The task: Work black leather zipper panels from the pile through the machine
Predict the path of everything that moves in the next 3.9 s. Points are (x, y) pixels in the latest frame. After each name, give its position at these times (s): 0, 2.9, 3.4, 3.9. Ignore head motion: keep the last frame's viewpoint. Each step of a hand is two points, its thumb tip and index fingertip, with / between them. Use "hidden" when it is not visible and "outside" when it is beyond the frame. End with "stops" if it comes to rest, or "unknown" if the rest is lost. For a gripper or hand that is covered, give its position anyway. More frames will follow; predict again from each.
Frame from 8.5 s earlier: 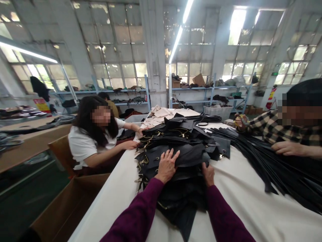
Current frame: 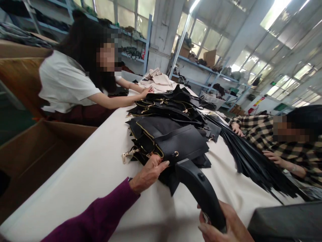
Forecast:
black leather panel with gold zipper: (176, 143) (183, 147) (189, 153) hidden
black handheld trimmer with hose: (201, 190) hidden (240, 215) (244, 215)
left hand: (174, 162)/(180, 155) (198, 175)/(197, 174) (209, 185)/(211, 192) unknown

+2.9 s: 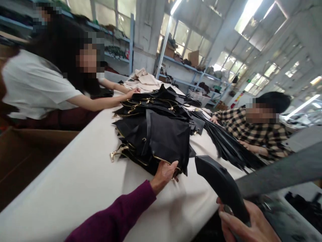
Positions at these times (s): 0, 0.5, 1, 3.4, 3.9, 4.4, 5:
black leather panel with gold zipper: (167, 140) (174, 145) hidden (172, 158) (159, 162) (165, 163) (167, 165)
black handheld trimmer with hose: hidden (214, 187) (217, 187) hidden (191, 201) (217, 169) (216, 156)
left hand: (181, 161)/(180, 161) (191, 170)/(194, 175) unknown

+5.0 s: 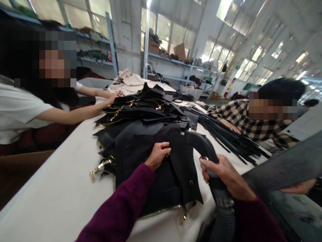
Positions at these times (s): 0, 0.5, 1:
black leather panel with gold zipper: (157, 175) (154, 178) (152, 182)
black handheld trimmer with hose: (209, 158) (253, 224) outside
left hand: (172, 151)/(175, 151) (179, 168)/(189, 169) (178, 183)/(183, 182)
right hand: (201, 161)/(205, 172) outside outside

